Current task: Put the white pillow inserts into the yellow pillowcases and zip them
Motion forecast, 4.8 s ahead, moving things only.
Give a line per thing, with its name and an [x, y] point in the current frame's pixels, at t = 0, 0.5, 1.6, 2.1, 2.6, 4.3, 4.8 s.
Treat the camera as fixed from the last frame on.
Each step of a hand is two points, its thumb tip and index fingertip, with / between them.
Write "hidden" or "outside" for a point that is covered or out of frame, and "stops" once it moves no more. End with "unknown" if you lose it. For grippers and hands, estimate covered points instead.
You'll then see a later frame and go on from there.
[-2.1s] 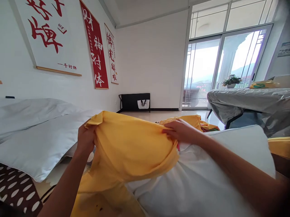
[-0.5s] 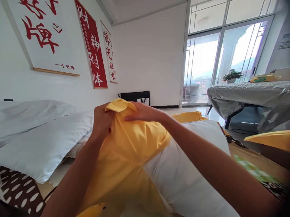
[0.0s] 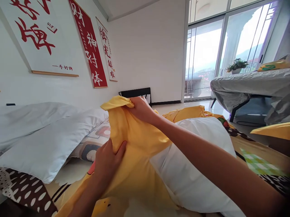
yellow pillowcase with carrot print: [134, 151] [128, 146] [131, 123] [131, 146] [135, 164] [155, 135] [153, 123]
white pillow insert with navy patch: [188, 166] [194, 169] [214, 148] [221, 157] [223, 195] [164, 164] [159, 149]
left hand: [124, 141]/[119, 146] [112, 156]/[109, 157] [112, 132]/[111, 131] [100, 137]/[100, 136] [178, 206]/[171, 172] unknown
right hand: [124, 105]/[131, 109] [150, 110]/[143, 107] [175, 107]/[178, 108] [160, 152]/[157, 146] [259, 210]/[223, 180] [179, 144]/[173, 143] [175, 133]/[173, 135]

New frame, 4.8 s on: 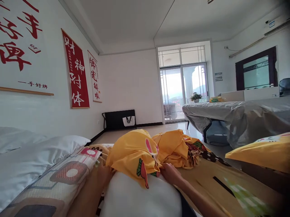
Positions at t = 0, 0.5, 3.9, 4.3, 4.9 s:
white pillow insert with navy patch: [143, 196] [148, 210] [142, 185] [140, 198] [139, 210]
right hand: [160, 167]/[159, 170] [176, 171]/[165, 166] unknown

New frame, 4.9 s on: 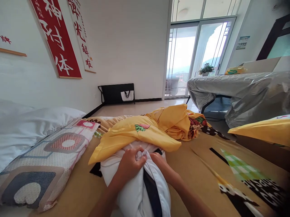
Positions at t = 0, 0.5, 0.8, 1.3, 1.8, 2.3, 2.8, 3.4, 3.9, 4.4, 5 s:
white pillow insert with navy patch: [138, 180] [139, 181] [141, 180] [145, 175] [164, 188] [152, 194] [150, 191] [143, 174] [143, 180] [138, 182] [137, 182]
left hand: [146, 155]/[145, 157] [144, 151]/[143, 155] [140, 145]/[138, 155] [135, 149]/[139, 159] [151, 162]/[149, 173] [145, 151]/[146, 162] [146, 149]/[146, 159] [133, 140]/[130, 150] [131, 139]/[133, 145] [124, 159]/[128, 142] [105, 136]/[105, 134]
right hand: [143, 161]/[146, 166] [142, 165]/[137, 152] [151, 149]/[153, 159] [179, 136]/[172, 141] [191, 133]/[187, 146] [151, 145]/[151, 157] [153, 148]/[146, 156] [130, 189]/[134, 159] [141, 168]/[139, 162] [141, 174]/[144, 180] [139, 176]/[142, 182]

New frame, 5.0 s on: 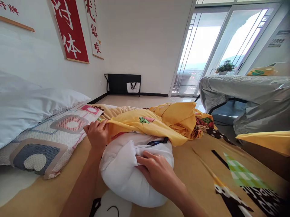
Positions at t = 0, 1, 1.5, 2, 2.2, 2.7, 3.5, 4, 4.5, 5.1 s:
yellow pillowcase with carrot print: [138, 124] [141, 121] [138, 124] [133, 128] [136, 130] [137, 131] [135, 132] [139, 129] [138, 123] [142, 127]
white pillow insert with navy patch: [135, 169] [135, 165] [149, 179] [144, 175] [143, 181] [144, 184] [144, 187] [151, 182] [162, 166] [160, 172]
left hand: [107, 121]/[108, 120] [122, 133]/[123, 121] unknown
right hand: [138, 163]/[140, 169] [146, 170]/[138, 166] [176, 182]/[163, 169] [155, 148]/[153, 154] [144, 165]/[149, 173] [144, 171]/[151, 180] [145, 162]/[146, 168] [155, 144]/[153, 147] [174, 134]/[176, 144] [164, 143]/[161, 145]

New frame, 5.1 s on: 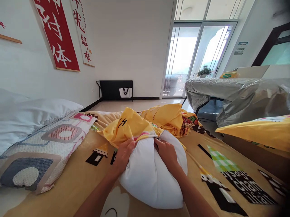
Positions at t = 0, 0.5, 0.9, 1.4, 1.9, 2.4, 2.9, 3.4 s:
yellow pillowcase with carrot print: [131, 128] [128, 128] [126, 127] [127, 130] [130, 124] [128, 122] [129, 121] [131, 121]
white pillow insert with navy patch: [153, 169] [154, 165] [161, 161] [163, 155] [158, 155] [162, 154] [163, 146] [163, 147]
left hand: [134, 142]/[136, 149] [131, 143]/[133, 140] [128, 143]/[132, 142] [137, 151]/[142, 152] [127, 151]/[129, 142] [123, 145]/[123, 147] [126, 146]/[128, 142] [128, 144]/[128, 144]
right hand: [154, 142]/[153, 145] [165, 138]/[166, 141] [138, 169]/[144, 147] [138, 154]/[139, 146] [149, 139]/[152, 133] [132, 165]/[127, 155] [140, 150]/[135, 142] [136, 152]/[135, 141]

